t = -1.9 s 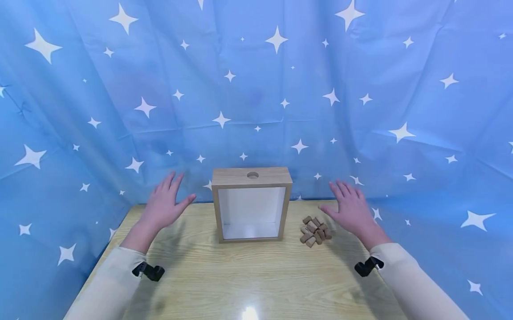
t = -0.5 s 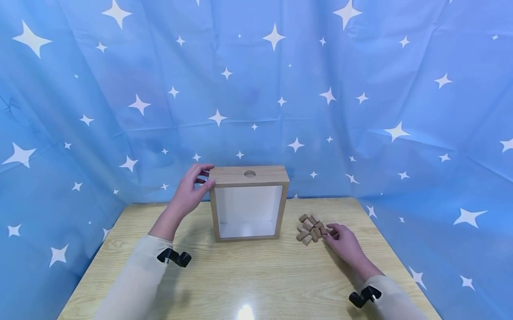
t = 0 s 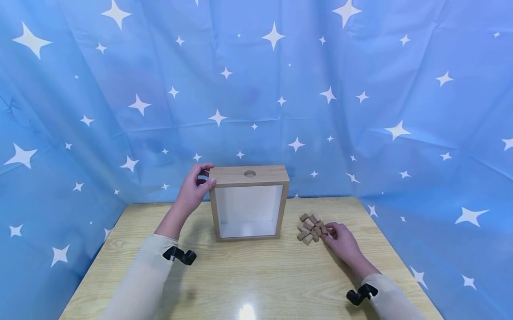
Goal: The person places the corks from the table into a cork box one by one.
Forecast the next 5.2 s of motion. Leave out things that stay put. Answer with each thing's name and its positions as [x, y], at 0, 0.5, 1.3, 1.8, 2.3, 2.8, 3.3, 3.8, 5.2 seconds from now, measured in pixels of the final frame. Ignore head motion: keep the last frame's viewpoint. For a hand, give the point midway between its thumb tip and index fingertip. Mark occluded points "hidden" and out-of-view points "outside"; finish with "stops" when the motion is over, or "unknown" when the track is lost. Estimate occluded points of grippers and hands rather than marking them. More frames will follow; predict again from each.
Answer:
short brown cork: [325, 230] [327, 231] [336, 209] [324, 184] [304, 169] [289, 167] [272, 166] [261, 166] [253, 222]
right hand: [330, 232] [331, 234] [343, 210] [330, 186] [312, 172] [297, 167] [283, 167] [271, 165] [261, 168]

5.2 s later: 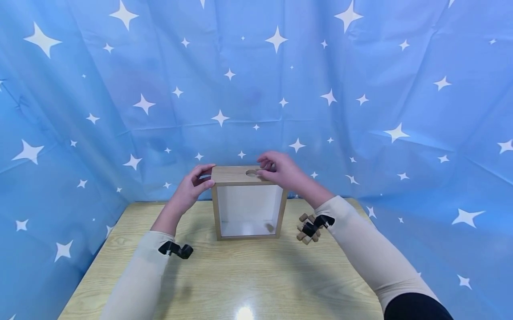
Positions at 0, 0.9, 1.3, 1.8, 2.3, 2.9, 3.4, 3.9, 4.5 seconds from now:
short brown cork: [314, 236] [314, 236] [314, 236] [314, 236] [314, 236] [313, 234] [313, 234] [316, 227] [315, 210]
right hand: [263, 168] [313, 186] [320, 208] [320, 229] [319, 235] [319, 238] [319, 238] [322, 230] [322, 211]

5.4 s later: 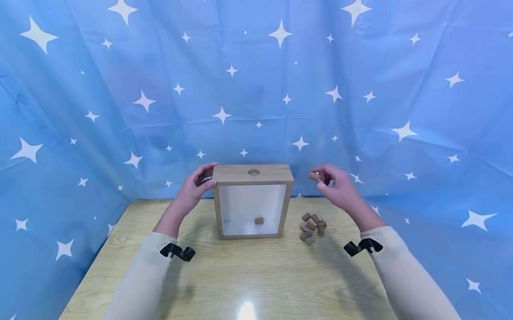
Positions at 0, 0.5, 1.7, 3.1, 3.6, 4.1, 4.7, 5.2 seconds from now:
short brown cork: [314, 176] [303, 166] [270, 165] [253, 173] [246, 227] stops
right hand: [321, 178] [311, 168] [278, 164] [261, 167] [268, 168] [292, 166] [319, 182] [329, 199]

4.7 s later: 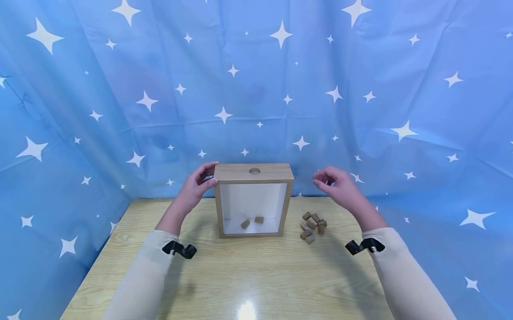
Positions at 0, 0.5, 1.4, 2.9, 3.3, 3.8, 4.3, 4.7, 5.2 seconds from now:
short brown cork: [321, 230] [321, 230] [321, 230] [322, 228] [319, 222] [316, 215] [313, 207] [313, 194] [311, 180]
right hand: [320, 181] [329, 198] [329, 225] [328, 231] [325, 225] [321, 218] [319, 210] [317, 196] [316, 181]

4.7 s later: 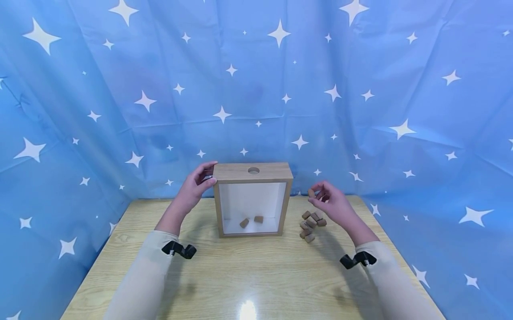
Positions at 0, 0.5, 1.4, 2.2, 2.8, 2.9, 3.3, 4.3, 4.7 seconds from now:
short brown cork: [312, 193] [311, 179] [299, 163] [280, 159] [264, 161] [263, 161] [257, 165] [268, 219] [268, 219]
right hand: [316, 196] [315, 180] [303, 164] [286, 161] [274, 162] [272, 162] [266, 164] [262, 168] [271, 167]

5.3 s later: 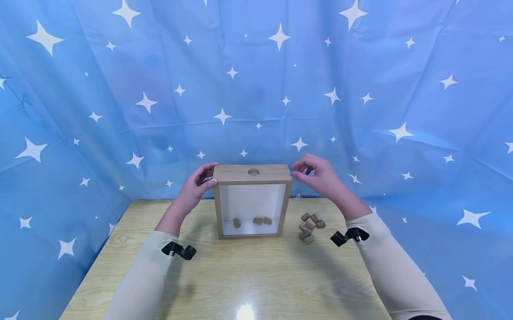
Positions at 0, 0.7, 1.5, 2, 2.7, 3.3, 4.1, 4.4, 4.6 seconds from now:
light tan cork: [309, 240] [309, 240] [309, 240] [309, 240] [309, 240] [310, 236] [310, 225] [311, 212] [311, 205]
right hand: [299, 173] [314, 199] [317, 232] [313, 239] [315, 242] [316, 240] [316, 228] [317, 215] [316, 207]

